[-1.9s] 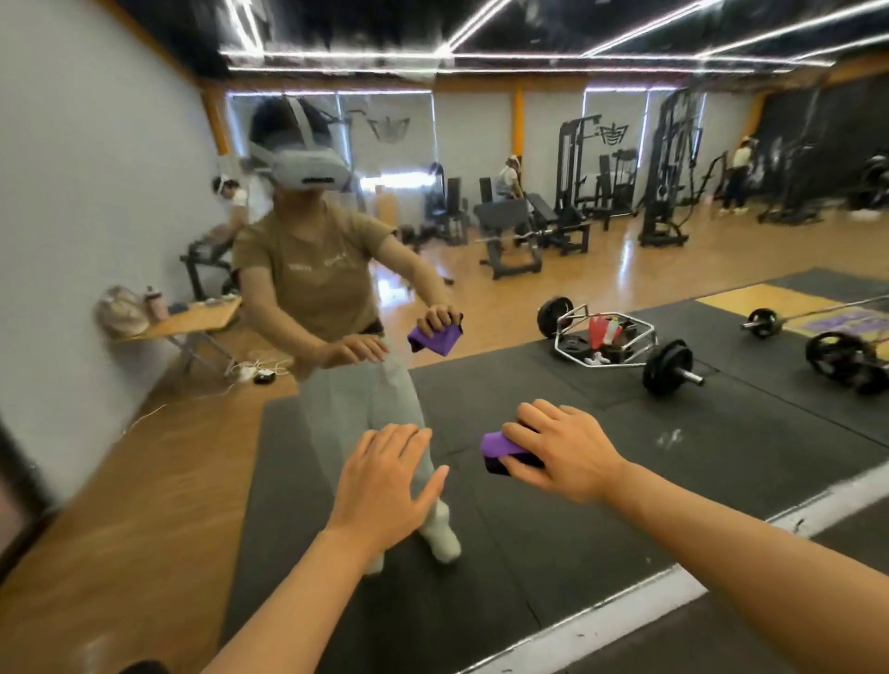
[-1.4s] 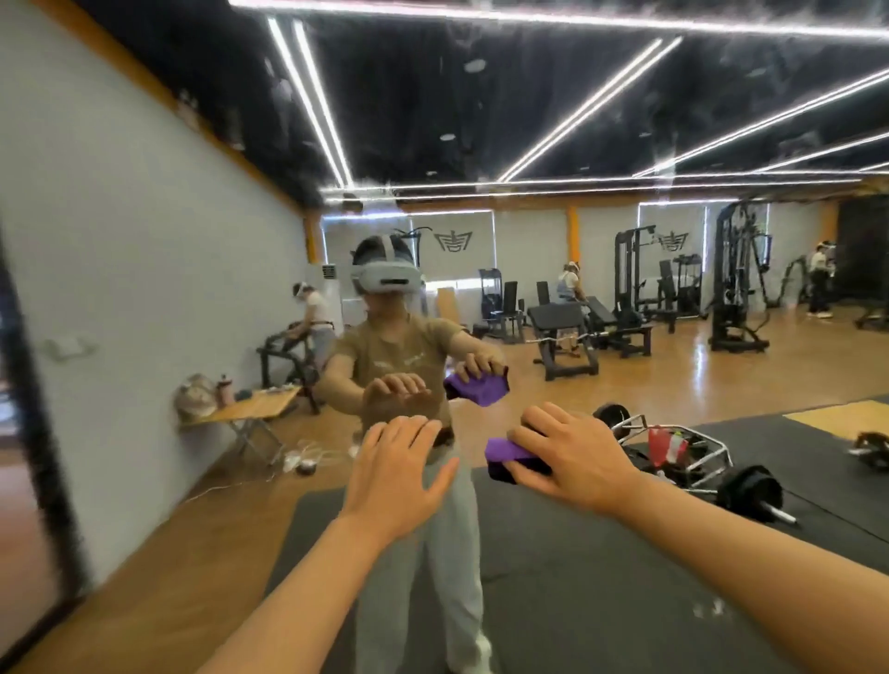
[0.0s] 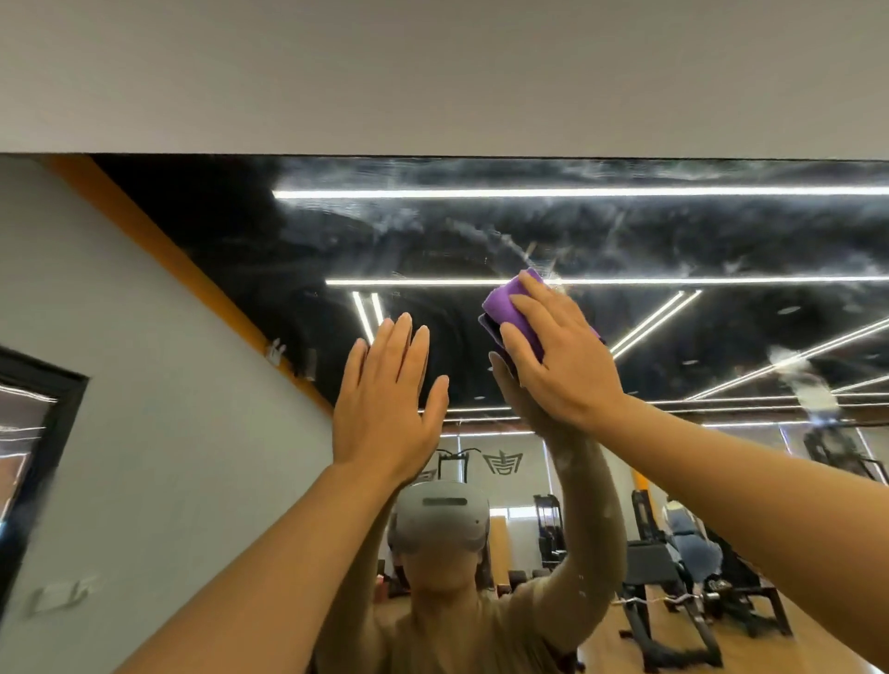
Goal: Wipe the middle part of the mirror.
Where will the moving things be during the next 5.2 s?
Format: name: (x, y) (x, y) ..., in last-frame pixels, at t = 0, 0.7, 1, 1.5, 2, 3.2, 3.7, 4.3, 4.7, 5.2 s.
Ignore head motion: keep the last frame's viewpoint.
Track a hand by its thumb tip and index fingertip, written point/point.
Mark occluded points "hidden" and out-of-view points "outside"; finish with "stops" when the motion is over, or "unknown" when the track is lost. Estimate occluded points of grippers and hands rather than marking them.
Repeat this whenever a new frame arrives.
purple cleaning cloth: (517, 308) (504, 270) (495, 253) (597, 253) (607, 258) (597, 268) (779, 259) (647, 266) (819, 269) (660, 284)
left hand: (442, 375)/(422, 324) (441, 378)/(424, 323) (441, 379)/(425, 323) (439, 381)/(423, 325) (453, 373)/(421, 327) (555, 375)/(477, 330) (545, 377)/(505, 327) (540, 376)/(492, 333) (531, 383)/(481, 346) (541, 377)/(498, 330)
right hand: (507, 323)/(508, 295) (500, 281)/(497, 243) (484, 259)/(487, 224) (586, 252)/(602, 221) (598, 262)/(606, 225) (591, 277)/(584, 234) (771, 264)/(774, 235) (644, 276)/(634, 236) (803, 272)/(808, 245) (661, 297)/(646, 258)

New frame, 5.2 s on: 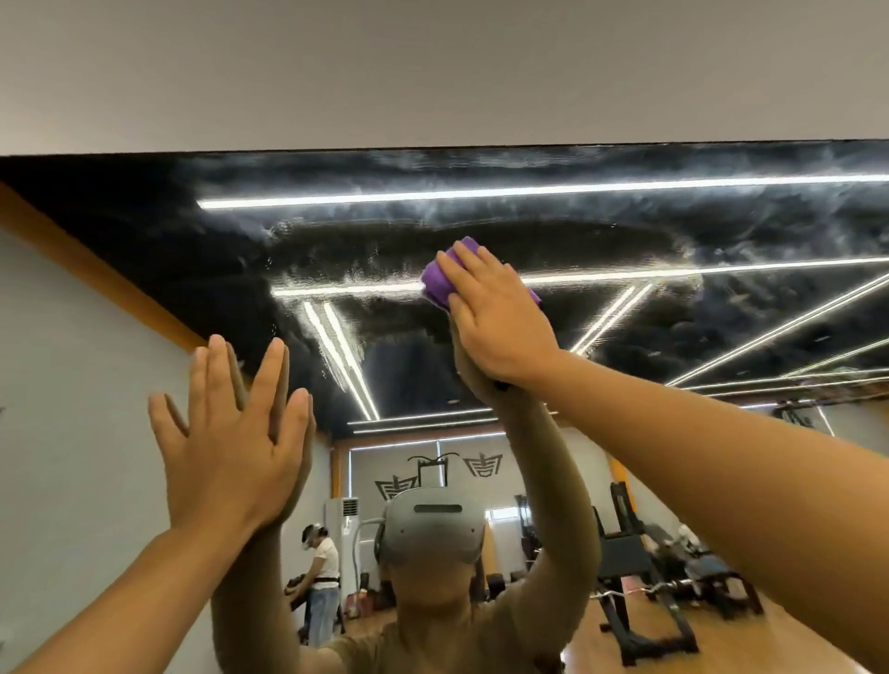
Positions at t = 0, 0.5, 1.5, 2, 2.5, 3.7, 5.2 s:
purple cleaning cloth: (457, 278) (603, 282) (570, 315) (301, 347) (474, 368) (317, 388) (485, 384)
left hand: (294, 388)/(268, 338) (298, 388)/(263, 339) (250, 404)/(238, 342) (240, 412)/(227, 348) (237, 412)/(230, 347) (234, 414)/(231, 348) (319, 423)/(226, 378)
right hand: (453, 291)/(445, 251) (582, 290)/(598, 250) (546, 322)/(569, 283) (285, 376)/(275, 326) (461, 392)/(471, 339) (296, 420)/(302, 360) (479, 413)/(473, 357)

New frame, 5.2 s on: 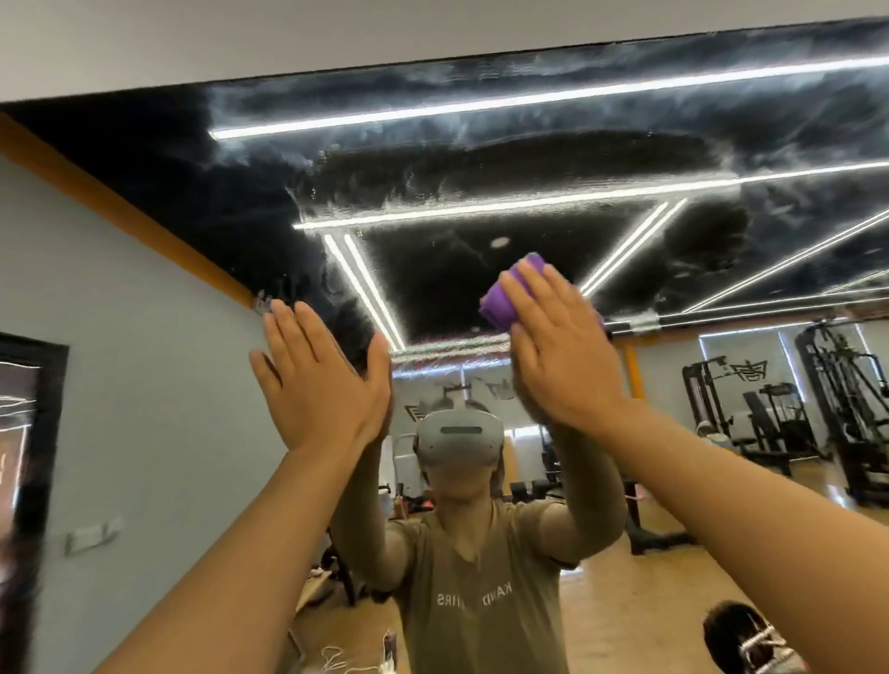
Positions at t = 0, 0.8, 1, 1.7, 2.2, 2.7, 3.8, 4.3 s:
purple cleaning cloth: (520, 299) (448, 355) (550, 292) (603, 341) (734, 295) (570, 409) (644, 371) (635, 400)
left hand: (376, 336)/(293, 300) (378, 347)/(299, 306) (377, 348)/(306, 304) (379, 349)/(315, 304) (378, 350)/(315, 304) (375, 346)/(315, 302) (372, 353)/(331, 316) (365, 359)/(336, 328)
right hand: (515, 324)/(507, 274) (436, 397)/(417, 345) (547, 323)/(536, 275) (592, 370)/(578, 319) (720, 317)/(729, 270) (570, 449)/(546, 393) (644, 404)/(632, 348) (617, 434)/(609, 374)

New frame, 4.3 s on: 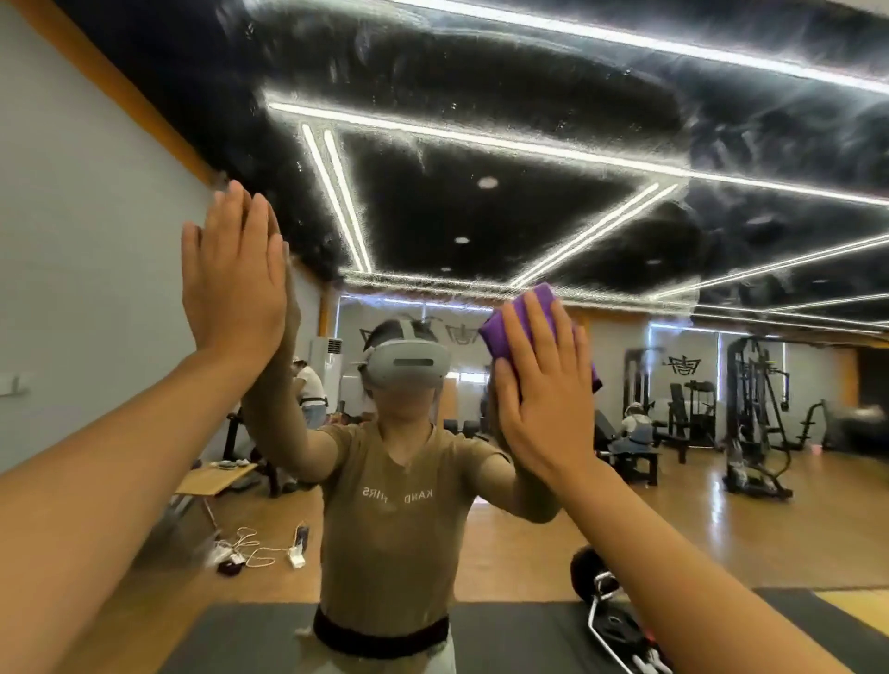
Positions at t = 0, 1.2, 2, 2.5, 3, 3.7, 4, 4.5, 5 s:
purple cleaning cloth: (528, 331) (466, 349) (378, 317) (445, 267) (313, 289) (250, 359) (283, 157) (228, 427) (257, 271)
left hand: (271, 231)/(248, 192) (296, 271)/(273, 215) (260, 284)/(267, 224) (234, 280)/(232, 215) (209, 278)/(230, 224) (186, 277)/(193, 216) (185, 276)/(191, 214) (173, 278)/(176, 216) (167, 296)/(171, 237)
right hand: (502, 359)/(513, 303) (456, 382)/(456, 327) (362, 350)/(367, 292) (416, 287)/(447, 233) (315, 324)/(286, 279) (263, 388)/(217, 360) (275, 181)/(264, 128) (246, 466)/(187, 431) (245, 308)/(230, 253)

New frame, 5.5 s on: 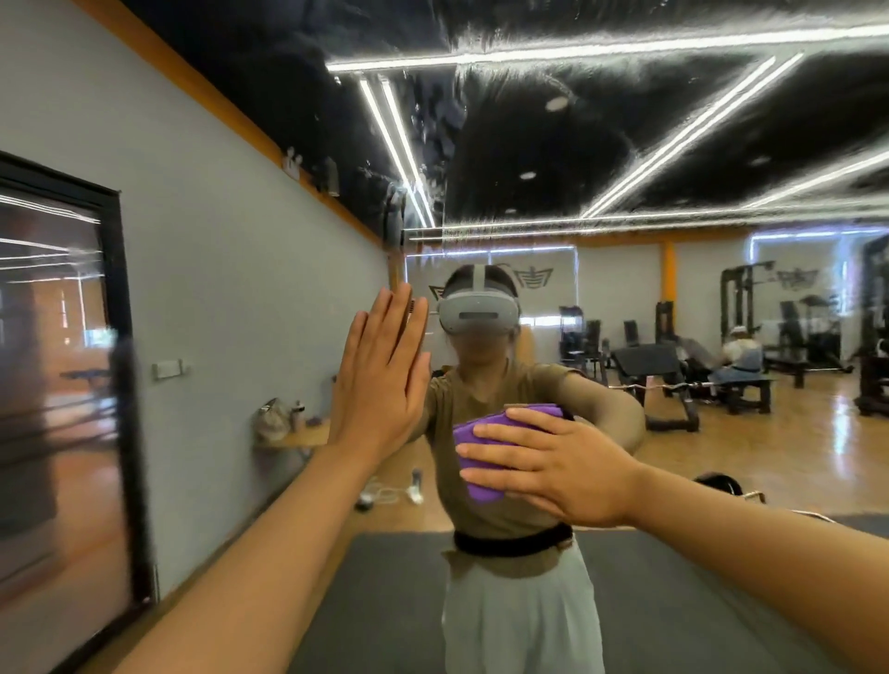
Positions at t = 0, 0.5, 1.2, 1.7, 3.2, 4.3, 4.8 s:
purple cleaning cloth: (495, 450) (481, 218) (522, 257) (513, 462) (566, 200) (617, 225) (610, 456)
left hand: (422, 349)/(413, 292) (418, 353)/(412, 295) (419, 353)/(414, 297) (420, 353)/(414, 299) (420, 353)/(412, 297) (497, 348)/(457, 300) (528, 357)/(510, 309)
right hand: (510, 479)/(464, 458) (472, 252)/(453, 206) (522, 291)/(500, 240) (512, 503)/(478, 456) (529, 230)/(557, 169) (596, 259)/(593, 207) (612, 490)/(573, 450)

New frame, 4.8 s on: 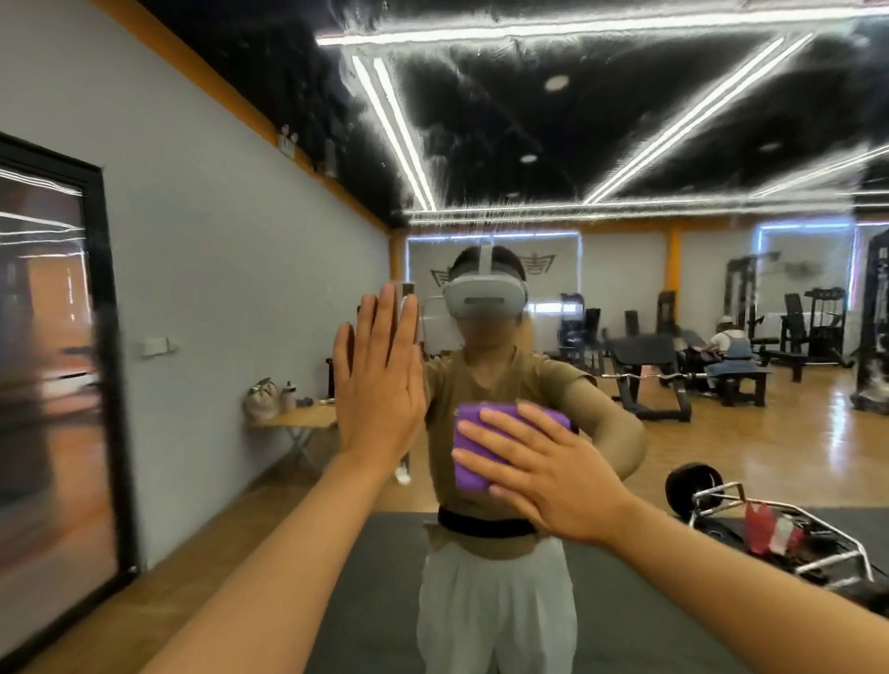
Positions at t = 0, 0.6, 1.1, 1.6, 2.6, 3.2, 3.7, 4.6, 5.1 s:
purple cleaning cloth: (495, 443) (572, 287) (603, 379) (621, 288) (653, 199) (609, 437) (712, 191) (784, 129) (762, 405)
left hand: (411, 343)/(402, 294) (409, 352)/(399, 297) (456, 345)/(399, 293) (467, 338)/(399, 299) (484, 355)/(444, 305) (485, 367)/(448, 311) (527, 348)/(472, 300) (591, 345)/(549, 290) (590, 344)/(548, 290)
right hand: (492, 476)/(459, 436) (559, 325)/(546, 270) (601, 413)/(564, 372) (611, 328)/(595, 270) (634, 234)/(633, 177) (612, 471)/(574, 424) (689, 228)/(688, 166) (763, 168)/(756, 110) (738, 440)/(732, 387)

